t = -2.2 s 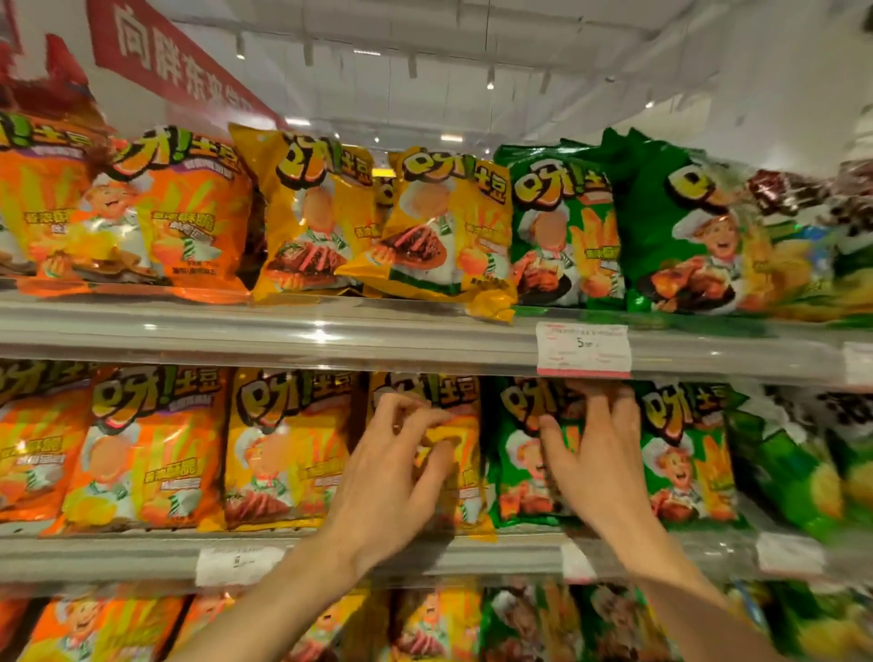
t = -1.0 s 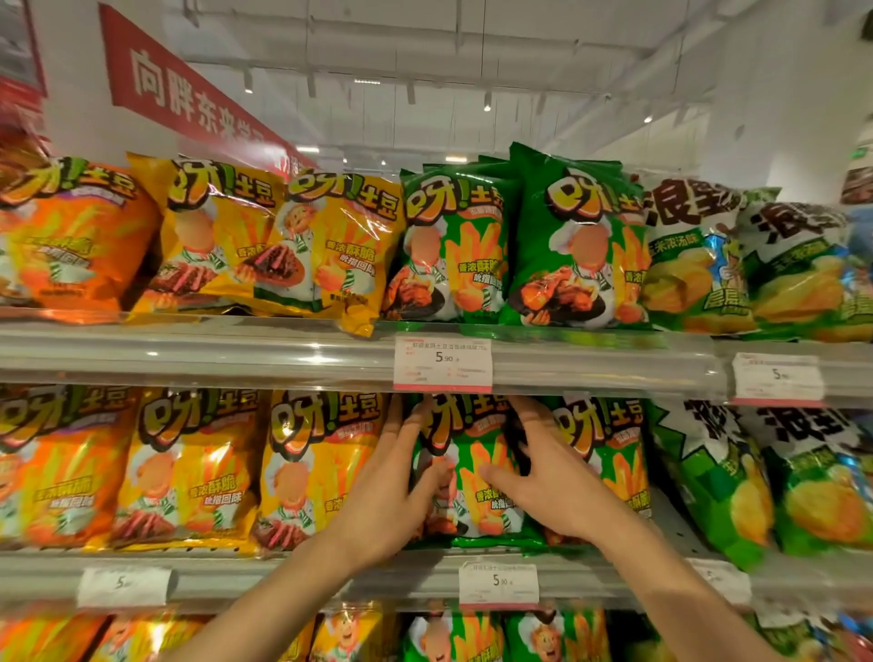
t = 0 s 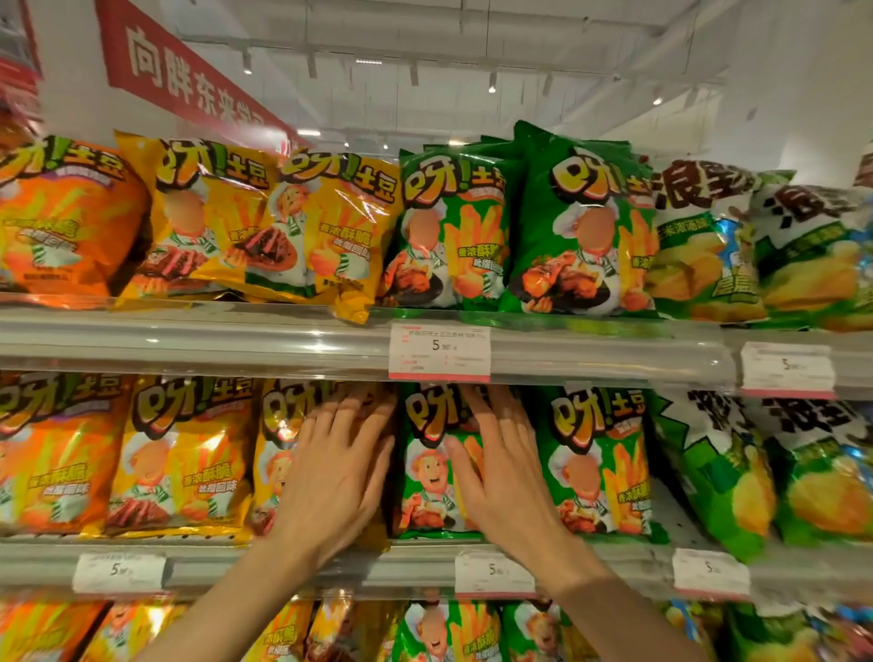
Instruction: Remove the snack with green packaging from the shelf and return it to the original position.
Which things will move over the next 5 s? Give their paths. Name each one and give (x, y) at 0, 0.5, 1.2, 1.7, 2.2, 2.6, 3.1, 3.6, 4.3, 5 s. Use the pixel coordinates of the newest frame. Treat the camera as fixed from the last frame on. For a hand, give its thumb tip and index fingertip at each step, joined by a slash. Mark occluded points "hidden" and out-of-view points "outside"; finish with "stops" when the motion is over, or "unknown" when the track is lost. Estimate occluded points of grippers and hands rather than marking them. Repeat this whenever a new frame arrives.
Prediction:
green potato stick bag with chef: (453, 460) (472, 459) (472, 459) (459, 460) (438, 460) stops
green and white frog chip bag: (716, 471) (716, 471) (716, 471) (716, 471) (716, 471) (710, 464) (693, 467) (710, 468) stops
green and white frog chip bag: (816, 471) (816, 471) (816, 471) (816, 471) (816, 471) (811, 467) (843, 470) (866, 469) stops
left hand: (387, 442)/(383, 412) (586, 451)/(579, 395) (584, 449)/(571, 378) (497, 454)/(484, 430) (655, 447)/(624, 415) (798, 472)/(742, 405) (751, 474)/(695, 393) (773, 483)/(692, 388) (635, 452)/(617, 404) (655, 453)/(636, 409)
right hand: (452, 437)/(464, 395) (637, 454)/(648, 399) (626, 458)/(641, 394) (564, 457)/(562, 402) (696, 456)/(685, 410) (808, 476)/(803, 423) (819, 476)/(807, 428) (788, 501)/(762, 398) (726, 477)/(719, 403) (719, 453)/(709, 406)

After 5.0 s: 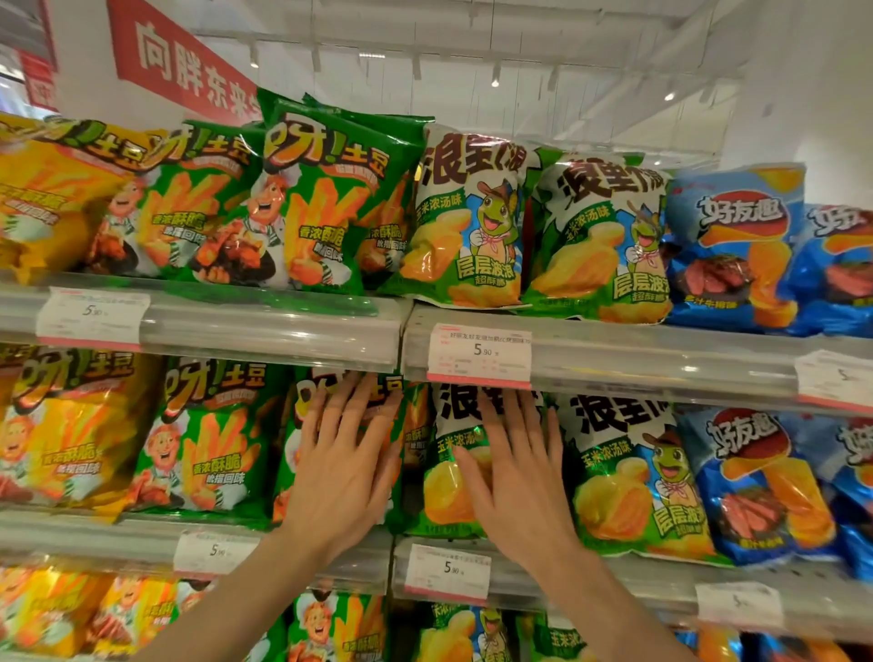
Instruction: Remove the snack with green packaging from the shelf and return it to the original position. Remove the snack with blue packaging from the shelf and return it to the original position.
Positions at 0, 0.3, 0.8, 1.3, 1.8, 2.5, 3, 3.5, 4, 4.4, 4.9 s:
green and white frog chip bag: (477, 461) (490, 465) (490, 465) (490, 465) (497, 467) (484, 464) stops
green and white frog chip bag: (634, 478) (628, 476) (634, 478) (639, 476) (617, 474) (612, 471) stops
left hand: (396, 443)/(393, 396) (550, 473)/(548, 442) (646, 461)/(589, 387) (646, 461)/(616, 379) (533, 443)/(518, 403) (530, 446)/(515, 412) (766, 493)/(739, 433) (771, 487)/(728, 409) (763, 496)/(710, 415) (771, 498)/(714, 414) (739, 466)/(732, 413)
right hand: (460, 446)/(483, 398) (620, 438)/(642, 400) (652, 486)/(660, 415) (648, 485)/(663, 404) (602, 444)/(629, 402) (597, 441)/(605, 394) (791, 473)/(779, 411) (802, 508)/(777, 417) (796, 510)/(778, 410) (812, 509)/(821, 404) (781, 493)/(783, 402)

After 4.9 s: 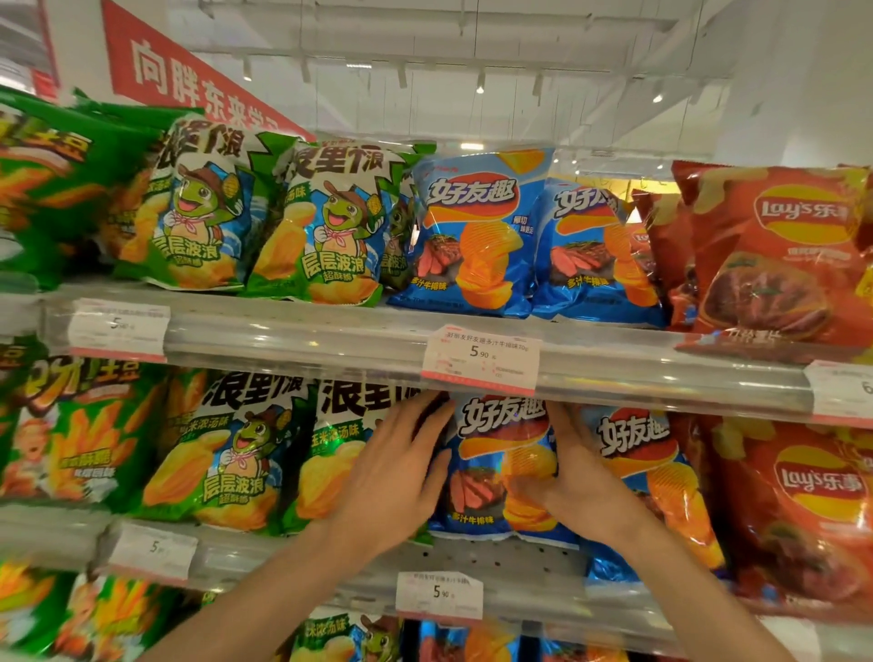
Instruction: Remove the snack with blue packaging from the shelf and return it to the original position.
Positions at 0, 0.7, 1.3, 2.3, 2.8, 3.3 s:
blue steak chip bag: (652, 491) (652, 491) (637, 493) (637, 483) (627, 486) (624, 487)
left hand: (449, 451)/(454, 398) (402, 438)/(395, 394) (581, 486)/(580, 447) (630, 488)/(613, 392) (525, 460)/(512, 416) (539, 465)/(521, 408)
right hand: (509, 482)/(530, 389) (439, 455)/(457, 403) (631, 456)/(640, 418) (671, 461)/(680, 411) (606, 456)/(623, 414) (591, 464)/(607, 417)

